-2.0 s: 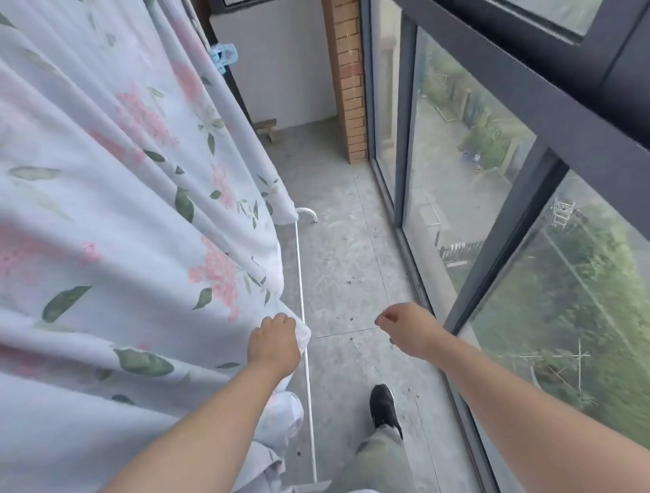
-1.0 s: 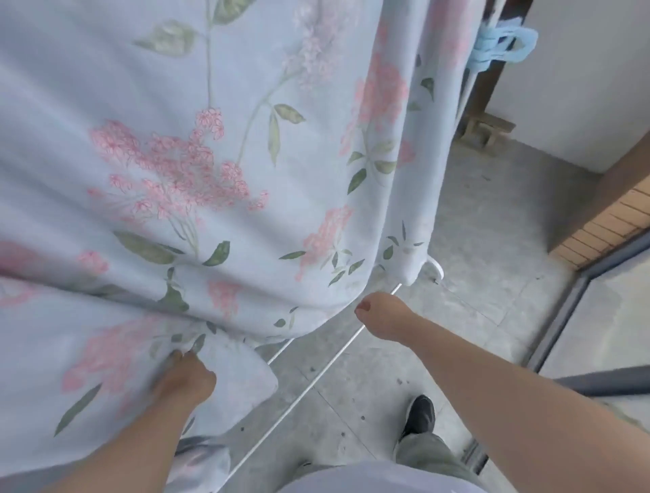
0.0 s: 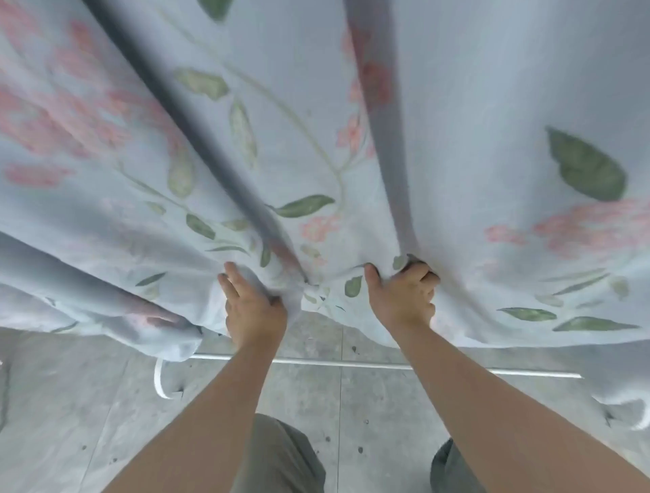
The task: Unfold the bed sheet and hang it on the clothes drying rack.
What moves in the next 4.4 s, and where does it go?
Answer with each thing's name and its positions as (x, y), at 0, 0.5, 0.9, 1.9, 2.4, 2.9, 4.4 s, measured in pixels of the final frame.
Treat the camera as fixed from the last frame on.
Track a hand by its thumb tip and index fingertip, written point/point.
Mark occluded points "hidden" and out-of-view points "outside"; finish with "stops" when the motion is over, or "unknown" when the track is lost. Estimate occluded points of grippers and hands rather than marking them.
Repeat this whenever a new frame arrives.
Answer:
pale blue floral bed sheet: (325, 168) (316, 199) (306, 193) (316, 186) (367, 189) (416, 193) (572, 207)
left hand: (274, 300)/(227, 267) (259, 278)/(266, 284) (253, 268)/(248, 266) (259, 274)/(265, 273) unknown
right hand: (367, 265)/(414, 270) (410, 265)/(432, 274) (424, 280)/(424, 276) (444, 274)/(445, 266) unknown

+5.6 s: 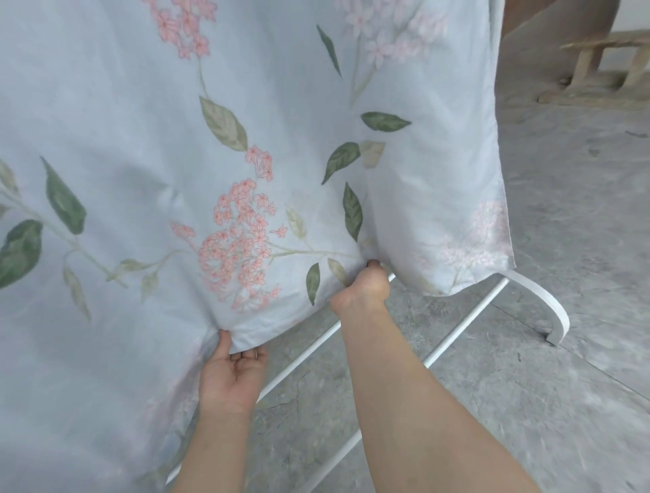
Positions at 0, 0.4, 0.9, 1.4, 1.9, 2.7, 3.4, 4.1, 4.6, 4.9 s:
pale blue floral bed sheet: (218, 193) (162, 201) (87, 255) (33, 289) (48, 281) (61, 252) (58, 264) (20, 278) (5, 309) outside
left hand: (235, 321)/(236, 315) (146, 381)/(174, 352) (120, 394)/(118, 383) (171, 409)/(149, 415) (153, 408)/(172, 382) (82, 411)/(95, 396) (99, 408)/(108, 411) (114, 415)/(122, 421) (117, 415)/(132, 416) (23, 467)/(32, 440)
right hand: (358, 264)/(346, 255) (383, 279)/(384, 278) (246, 340)/(233, 333) (192, 375)/(181, 372) (224, 344)/(228, 328) (240, 357)/(244, 340) (231, 332)/(247, 322) (174, 413)/(172, 398) (142, 408)/(149, 388) (149, 375)/(167, 367)

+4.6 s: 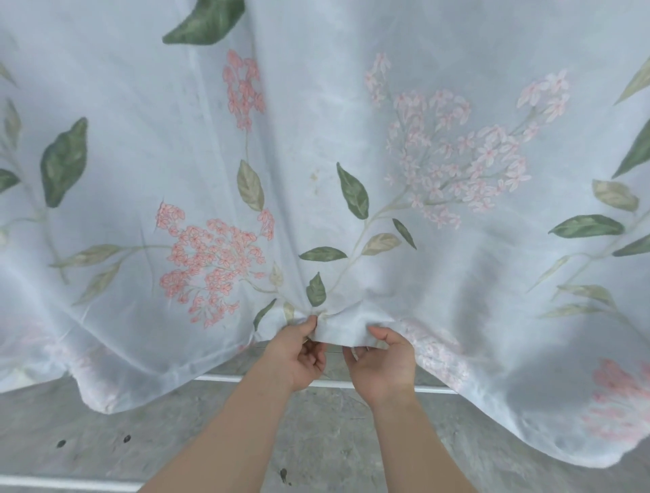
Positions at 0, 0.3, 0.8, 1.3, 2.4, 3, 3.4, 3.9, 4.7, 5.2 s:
pale blue floral bed sheet: (330, 198) (322, 194) (296, 185) (294, 186) (287, 208) (300, 207) (302, 201) (274, 208) (220, 214) (213, 206)
left hand: (323, 317)/(324, 325) (268, 301)/(277, 287) (275, 308)/(275, 309) (277, 308)/(281, 311) (229, 305)/(235, 312) (209, 301)/(203, 303) (218, 301)/(220, 310) (206, 317)/(201, 320) (182, 304)/(185, 299) (177, 295)/(191, 293)
right hand: (362, 331)/(365, 320) (375, 312)/(374, 314) (348, 328)/(356, 320) (309, 329)/(313, 321) (300, 325)/(307, 320) (335, 314)/(342, 312) (294, 334)/(294, 321) (303, 317)/(311, 310) (296, 311)/(307, 302) (263, 320)/(265, 312)

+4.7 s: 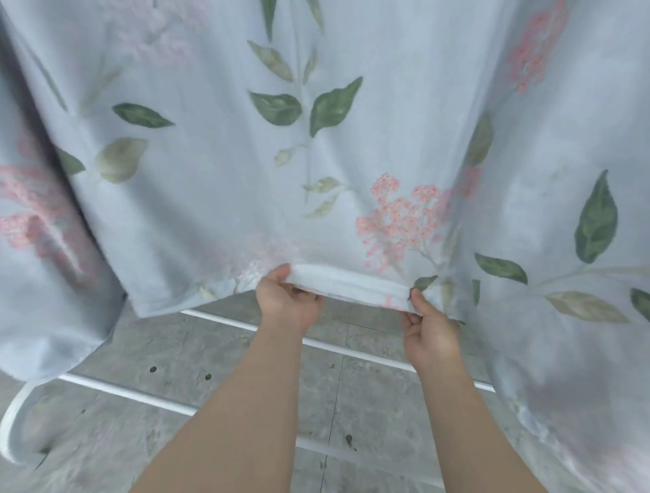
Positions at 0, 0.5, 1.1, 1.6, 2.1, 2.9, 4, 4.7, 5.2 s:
pale blue floral bed sheet: (345, 183) (340, 174) (335, 173) (347, 172) (341, 174) (304, 168) (258, 162) (239, 165) (226, 170)
left hand: (298, 267)/(300, 262) (292, 257)/(302, 257) (245, 233)/(253, 256) (236, 231)/(247, 242) (217, 256)/(229, 264) (228, 254)/(238, 261) (141, 253)/(147, 249) (161, 261)/(163, 256) (171, 266)/(169, 259)
right hand: (407, 292)/(413, 285) (378, 297)/(376, 289) (423, 292)/(426, 300) (431, 287)/(422, 285) (416, 294)/(413, 294) (295, 281)/(293, 282) (337, 271)/(338, 268) (294, 268)/(311, 276) (227, 256)/(225, 262)

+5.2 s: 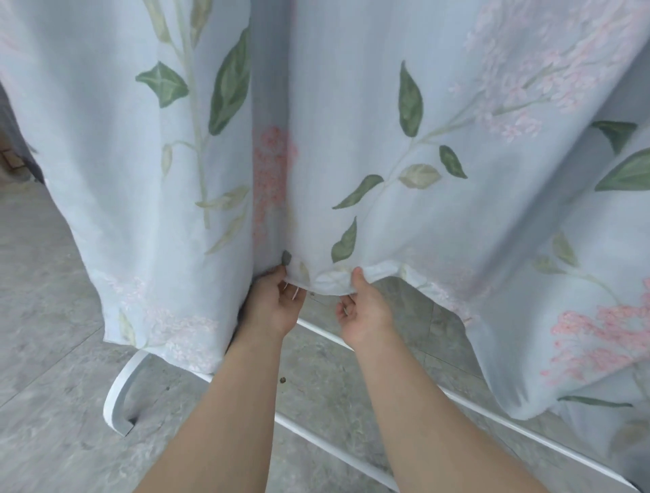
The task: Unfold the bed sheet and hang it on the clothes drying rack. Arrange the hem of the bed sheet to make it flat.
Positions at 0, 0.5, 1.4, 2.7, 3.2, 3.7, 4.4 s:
pale blue floral bed sheet: (366, 178) (349, 174) (338, 179) (407, 149) outside hidden hidden
left hand: (289, 266)/(290, 259) (167, 211)/(186, 211) (192, 249)/(197, 242) (180, 222)/(191, 248) unknown
right hand: (348, 266)/(344, 272) (368, 260)/(370, 265) (371, 268)/(366, 271) (377, 275)/(368, 292) unknown

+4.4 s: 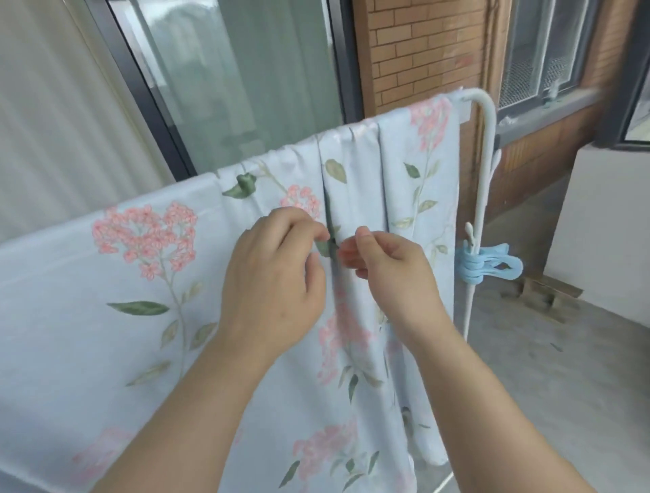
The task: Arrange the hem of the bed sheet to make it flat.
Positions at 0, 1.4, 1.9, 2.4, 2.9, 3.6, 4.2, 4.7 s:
pale blue floral bed sheet: (244, 315) (348, 222) (397, 212) (428, 214) (437, 204) (438, 193) stops
left hand: (305, 258)/(319, 239) (398, 111)/(392, 128) (446, 84)/(431, 96) (473, 80)/(474, 94) (516, 56)/(495, 79) (474, 72)/(467, 92) (511, 60)/(501, 79) (477, 76)/(458, 99)
right hand: (362, 228)/(341, 249) (461, 86)/(459, 103) (514, 16)/(506, 28) (571, 55)/(568, 65) (593, 31)/(586, 43) (593, 34)/(591, 46) (588, 43)/(577, 50) (563, 67)/(552, 78)

